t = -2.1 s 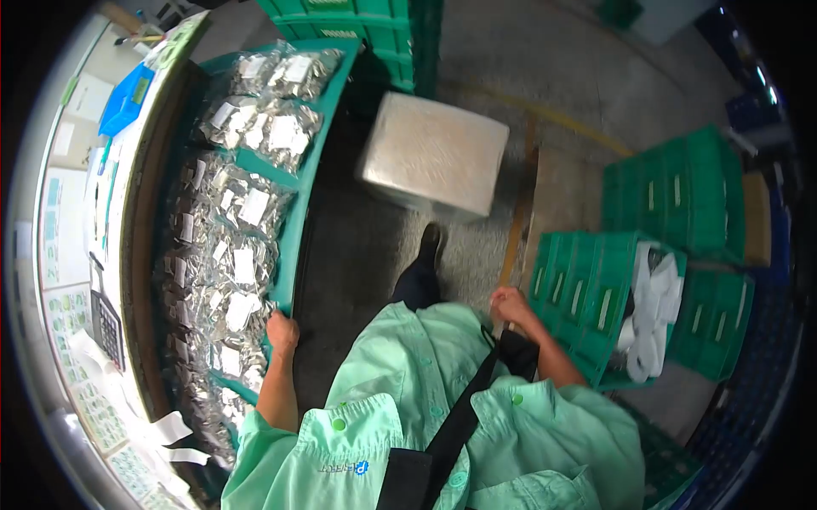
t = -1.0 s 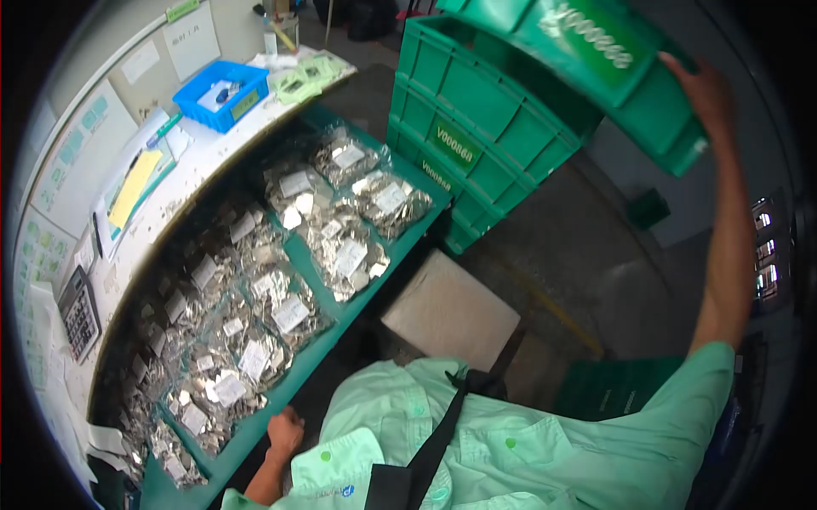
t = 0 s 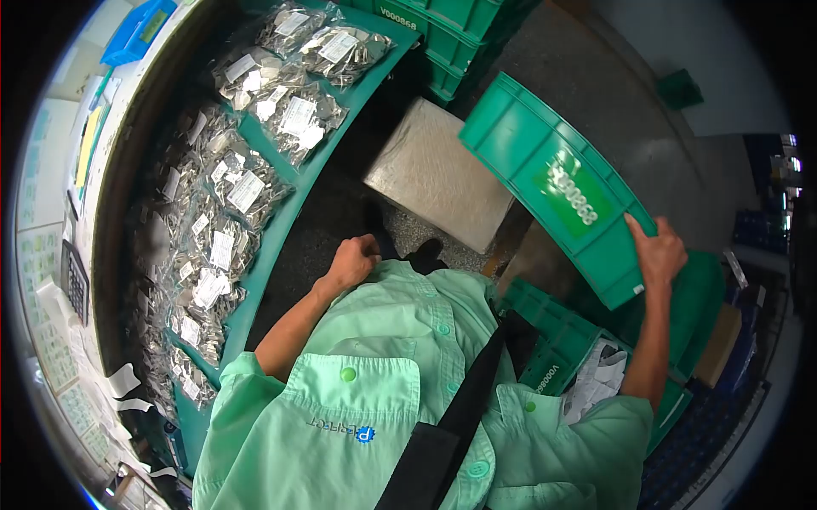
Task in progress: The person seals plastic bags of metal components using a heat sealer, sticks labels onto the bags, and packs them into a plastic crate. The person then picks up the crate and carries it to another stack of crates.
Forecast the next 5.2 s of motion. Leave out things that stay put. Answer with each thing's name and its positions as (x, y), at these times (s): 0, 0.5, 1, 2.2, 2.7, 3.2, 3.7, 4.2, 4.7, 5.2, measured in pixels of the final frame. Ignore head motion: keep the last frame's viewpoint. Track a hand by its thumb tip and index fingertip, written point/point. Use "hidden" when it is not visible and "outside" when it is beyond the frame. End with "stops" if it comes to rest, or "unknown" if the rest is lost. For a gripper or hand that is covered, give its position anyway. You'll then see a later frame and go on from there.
green plastic crate: (562, 189) (480, 169) (473, 170) (467, 164) stops
labeled bag of metal parts: (297, 117) (297, 117) (298, 119) (330, 55) (333, 71) (429, 159) (464, 143) stops
left hand: (376, 259)/(373, 253) (350, 262)/(347, 258) (273, 124)/(263, 131) (306, 46)/(313, 50) (292, 53)/(311, 55) (407, 129)/(415, 127) (460, 146)/(452, 139) (354, 178)/(351, 160) (214, 234)/(193, 236) (225, 224)/(205, 217)
right hand: (631, 218)/(653, 226) (475, 257)/(476, 249) (471, 256)/(466, 238) (337, 25)/(338, 10) (315, 31)/(342, 37) (440, 120)/(442, 130) (471, 117)/(483, 109) (466, 130)/(470, 112) (234, 180)/(250, 158) (240, 193)/(256, 185)

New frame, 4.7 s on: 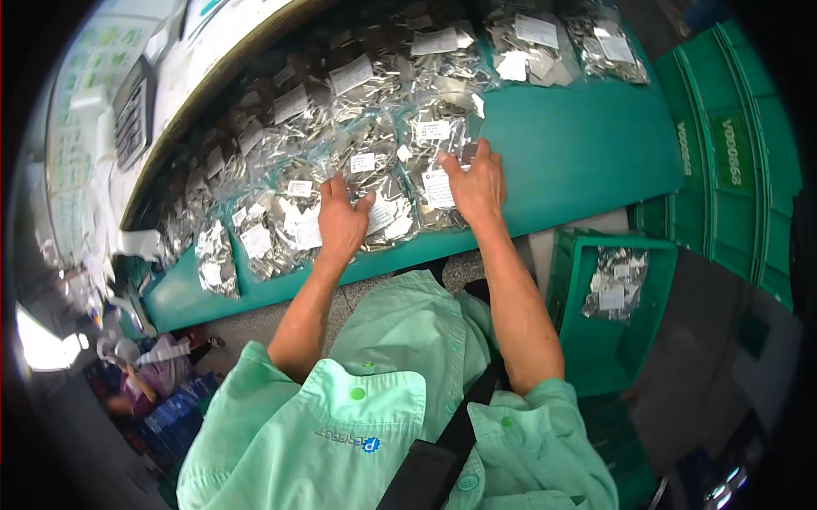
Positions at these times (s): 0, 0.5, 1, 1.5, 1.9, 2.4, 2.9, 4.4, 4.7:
labeled bag of metal parts: (615, 283) (615, 283) (615, 283) (615, 283) (616, 273) (619, 275) (635, 273) (632, 280) (632, 280)
labeled bag of metal parts: (442, 166) (424, 159) (576, 289) (584, 280) (588, 280) (588, 280) (588, 280) hidden hidden
labeled bag of metal parts: (373, 189) (373, 189) (373, 189) (373, 189) (373, 189) (373, 189) (373, 189) (609, 300) (591, 285)
left hand: (373, 194)/(342, 170) (398, 197)/(375, 163) (506, 283)/(509, 260) (504, 307)/(510, 287) (516, 302)/(525, 287) (538, 310)/(545, 297) (517, 297)/(523, 285) (602, 318)/(606, 290) (568, 274)/(576, 260)
right hand: (448, 162)/(479, 150) (448, 190)/(464, 186) (587, 314)/(591, 291) (595, 291)/(597, 278) (629, 279)/(642, 281) (638, 280)/(638, 282) (630, 277)/(650, 273) (615, 310)/(614, 294) (598, 292)/(605, 285)

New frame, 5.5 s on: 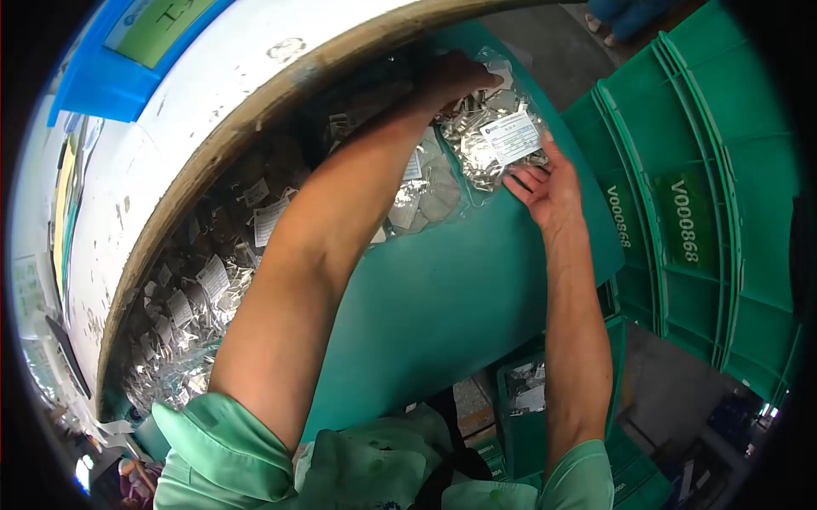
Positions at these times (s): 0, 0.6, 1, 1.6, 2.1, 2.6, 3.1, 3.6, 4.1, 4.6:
labeled bag of metal parts: (495, 130) (392, 172) (407, 186) (568, 423) (574, 417) stops
labeled bag of metal parts: hidden hidden hidden hidden hidden hidden (231, 421) (239, 430) (198, 418) (248, 452)
labeled bag of metal parts: (204, 414) (204, 414) (204, 414) (204, 414) (204, 414) (204, 414) (204, 414) (204, 414) (209, 421) (246, 452)
left hand: (501, 86)/(480, 80) (380, 89)/(376, 76) (355, 102)/(367, 106) (554, 426)/(558, 398) (573, 401)/(580, 391) (517, 436)/(531, 427) (218, 412)/(202, 403) (224, 429)/(226, 407) (189, 419)/(191, 410) (225, 440)/(240, 429)
right hand: (542, 134)/(531, 146) (432, 205)/(436, 211) (452, 211)/(434, 217) (573, 447)/(576, 431) (567, 433)/(567, 434) (531, 422)/(550, 407) (287, 424)/(296, 399) (231, 427)/(248, 403) (198, 416)/(208, 393) (245, 455)/(257, 440)

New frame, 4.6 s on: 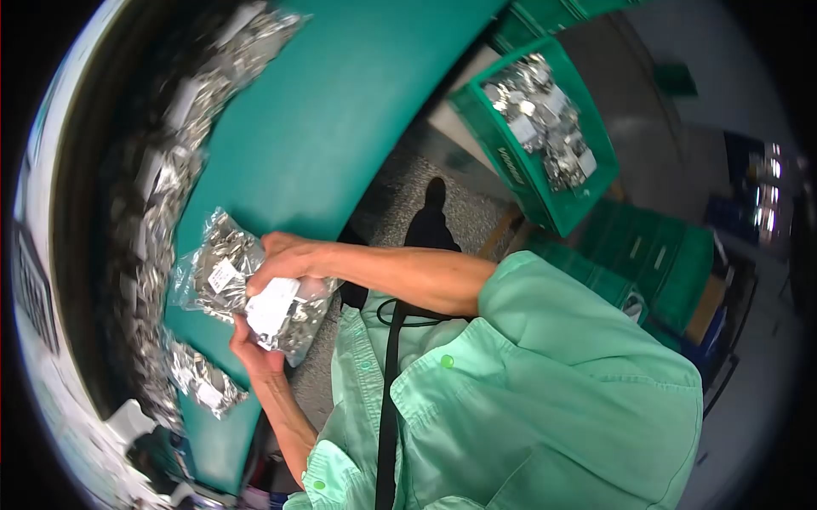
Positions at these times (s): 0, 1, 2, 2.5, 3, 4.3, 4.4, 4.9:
labeled bag of metal parts: (262, 291) (552, 178) (553, 180) (554, 180) (554, 180) hidden hidden hidden
labeled bag of metal parts: (262, 38) (262, 38) (240, 43) (345, 78) (533, 114) (533, 102) stops
labeled bag of metal parts: (197, 101) (197, 101) (197, 101) (197, 101) (197, 101) (241, 70) (270, 66) (345, 73)
left hand: (234, 311)/(248, 289) (576, 204)/(569, 201) (203, 25)/(198, 20) (361, 30)/(344, 31) (567, 91)/(560, 79) (262, 53)/(238, 31) (293, 50)/(274, 17) (332, 71)/(320, 69)
right hand: (258, 291)/(269, 275) (560, 184)/(556, 169) (261, 21)/outside (388, 87)/(391, 74) (563, 139)/(554, 121) (261, 80)/(273, 70) (286, 82)/(294, 78) (371, 65)/(363, 82)

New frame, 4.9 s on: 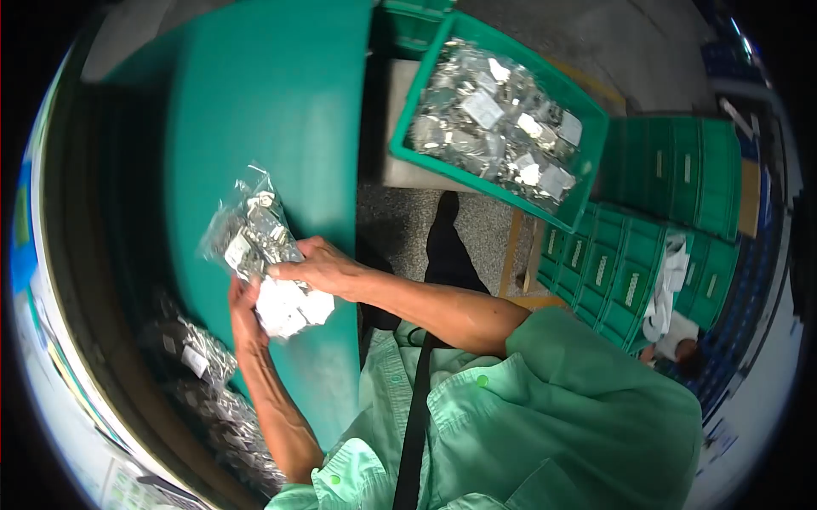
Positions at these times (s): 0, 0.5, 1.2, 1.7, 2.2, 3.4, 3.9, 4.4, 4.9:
green plastic crate: (500, 124) (500, 124) (513, 135) (515, 130) hidden hidden hidden hidden hidden
labeled bag of metal parts: (268, 261) (553, 144) hidden hidden hidden hidden hidden hidden hidden
left hand: (257, 274)/(249, 257) (535, 146)/(529, 116) (407, 76)/(394, 82) (403, 82)/(398, 81) unknown
right hand: (276, 272)/(285, 273) (559, 155)/(547, 163) (582, 169)/(581, 170) (585, 172)/(584, 171) (564, 283)/(551, 289) (546, 361)/(539, 358) (475, 385)/(472, 378) (481, 384)/(482, 376) (478, 353)/(471, 348)

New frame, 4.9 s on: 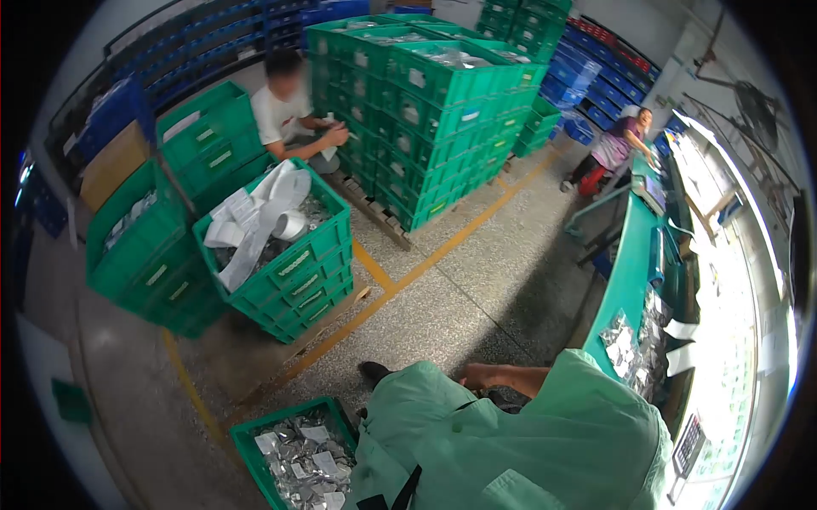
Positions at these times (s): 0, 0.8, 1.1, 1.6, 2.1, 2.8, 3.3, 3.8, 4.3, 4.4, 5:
right hand: (463, 392)/(462, 393) (447, 383)/(445, 379) (444, 384)/(445, 381) (443, 382)/(444, 380) (440, 377)/(444, 378) (352, 372)/(354, 375) (282, 418)/(281, 409) (281, 418)/(283, 411) (292, 403)/(295, 399) (289, 390)/(293, 388) (259, 475)/(251, 480)

